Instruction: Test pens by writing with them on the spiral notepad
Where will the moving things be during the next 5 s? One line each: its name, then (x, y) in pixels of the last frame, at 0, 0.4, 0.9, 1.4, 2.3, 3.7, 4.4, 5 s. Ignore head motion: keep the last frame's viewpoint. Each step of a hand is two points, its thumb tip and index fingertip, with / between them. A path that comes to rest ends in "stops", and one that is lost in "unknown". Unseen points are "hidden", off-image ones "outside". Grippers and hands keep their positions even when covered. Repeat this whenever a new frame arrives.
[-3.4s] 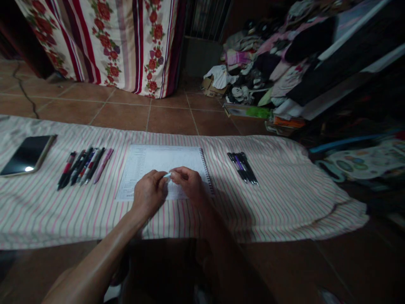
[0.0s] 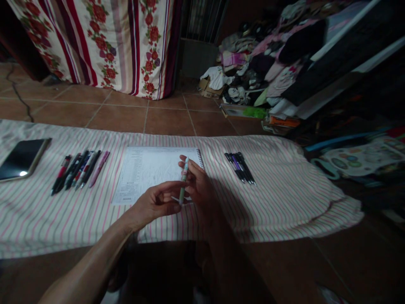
pale green patterned pen: (184, 181) (179, 179) (173, 181) (173, 184) (194, 178) (185, 182) (185, 179) (208, 173)
left hand: (180, 208)/(187, 186) (180, 206)/(189, 192) (174, 203)/(186, 197) (177, 199)/(185, 192) (158, 191)/(165, 190) (154, 193)/(163, 191) (156, 193)/(162, 192) (163, 191)/(165, 188)
right hand: (188, 161)/(182, 158) (183, 164)/(178, 157) (174, 168)/(168, 161) (179, 166)/(173, 164) (180, 182)/(178, 183) (173, 188)/(169, 188) (174, 183)/(172, 185) (197, 172)/(190, 180)

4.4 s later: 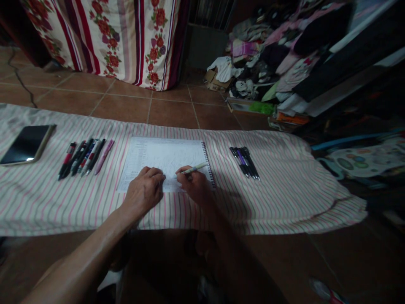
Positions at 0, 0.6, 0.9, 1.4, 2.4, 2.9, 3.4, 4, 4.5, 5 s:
pale green patterned pen: (192, 170) (213, 164) (239, 164) (280, 155) (275, 163) stops
bunch of black and purple pens: (244, 162) (244, 162) (244, 162) (244, 162) (244, 162) (244, 162) (245, 161) (234, 162) stops
left hand: (161, 183)/(167, 182) (168, 181)/(170, 179) (170, 179)/(172, 177) (170, 180)/(172, 177) (171, 180)/(171, 177) (171, 180)/(171, 177) (169, 181)/(171, 176) stops
right hand: (179, 173)/(177, 176) (203, 164)/(195, 171) (224, 166)/(220, 168) (274, 163)/(274, 160) (274, 166)/(274, 164) (276, 165)/(275, 164) (239, 159)/(247, 152) (231, 164)/(236, 152) (233, 158)/(236, 155) (243, 156)/(237, 153)

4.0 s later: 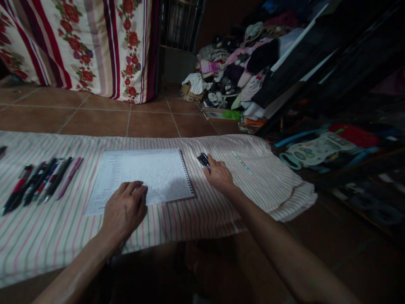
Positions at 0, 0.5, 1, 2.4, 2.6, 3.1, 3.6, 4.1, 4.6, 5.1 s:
left hand: (144, 195)/(147, 188) (143, 195)/(147, 187) (144, 195)/(147, 188) (143, 195)/(147, 188) (143, 196)/(148, 188) (142, 196)/(147, 189) (140, 198)/(146, 193) (100, 192)/(109, 186) (56, 190)/(66, 186) (58, 188)/(64, 183)
right hand: (206, 167)/(209, 156) (207, 162)/(210, 159) (216, 159)/(211, 157) (201, 156)/(198, 150) (202, 157)/(198, 151) (204, 170)/(204, 159) (201, 162)/(200, 155) (124, 199)/(116, 190) (125, 198)/(119, 193) (124, 193)/(118, 190)

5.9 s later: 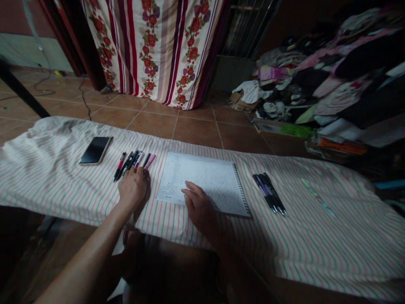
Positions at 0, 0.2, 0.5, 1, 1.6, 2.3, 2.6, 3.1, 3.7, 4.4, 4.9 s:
pink pen: (147, 167) (147, 167) (149, 167) (173, 164) (187, 177) (194, 181) (193, 181) (193, 182) (200, 178) (201, 186) (200, 188)
left hand: (144, 173)/(143, 172) (144, 173)/(143, 173) (142, 173)/(144, 164) (180, 177)/(179, 170) (205, 184)/(201, 179) (208, 183)/(208, 180) (208, 184)/(208, 180) (209, 184)/(208, 182) (207, 181)/(206, 175) (201, 191)/(202, 183) (202, 193)/(200, 187)
right hand: (188, 195)/(181, 191) (189, 196)/(181, 191) (191, 194)/(184, 190) (196, 185)/(191, 180) (209, 184)/(205, 183) (219, 182)/(214, 180) (218, 181)/(213, 181) (218, 182)/(214, 181) (224, 180)/(219, 177) (223, 180)/(218, 177) (218, 182)/(214, 180)

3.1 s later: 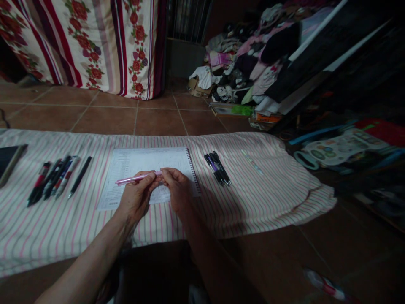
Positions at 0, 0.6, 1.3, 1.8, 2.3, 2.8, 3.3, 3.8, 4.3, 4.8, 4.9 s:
pink pen: (139, 177) (146, 171) (150, 178) (149, 182) (148, 180) (149, 181) (149, 181) (150, 183) (152, 183) (149, 181) (149, 183)
left hand: (155, 175)/(153, 173) (151, 173)/(151, 166) (148, 184)/(151, 175) (149, 186)/(150, 180) (148, 185)/(150, 179) (149, 187)/(152, 177) (150, 185)/(151, 180) (151, 185)/(151, 180) (152, 186)/(155, 184) (150, 184)/(152, 182) (150, 185)/(152, 181)
right hand: (163, 170)/(161, 171) (169, 167)/(166, 165) (167, 167)/(165, 166) (163, 170)/(161, 169) (162, 168)/(160, 167) (163, 168)/(160, 169) (163, 168)/(157, 167) (163, 168)/(159, 167) (164, 169)/(160, 166) (162, 167)/(160, 166) (162, 167)/(160, 171)

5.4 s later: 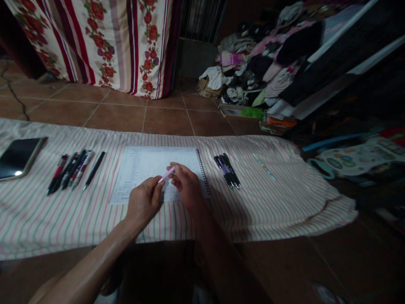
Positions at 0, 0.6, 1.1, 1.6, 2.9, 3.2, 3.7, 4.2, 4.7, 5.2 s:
right hand: (176, 166)/(171, 166) (176, 166)/(172, 167) (176, 167)/(171, 165) (174, 170)/(174, 162) (171, 172)/(179, 159) (173, 171)/(178, 160) (178, 168)/(175, 168) stops

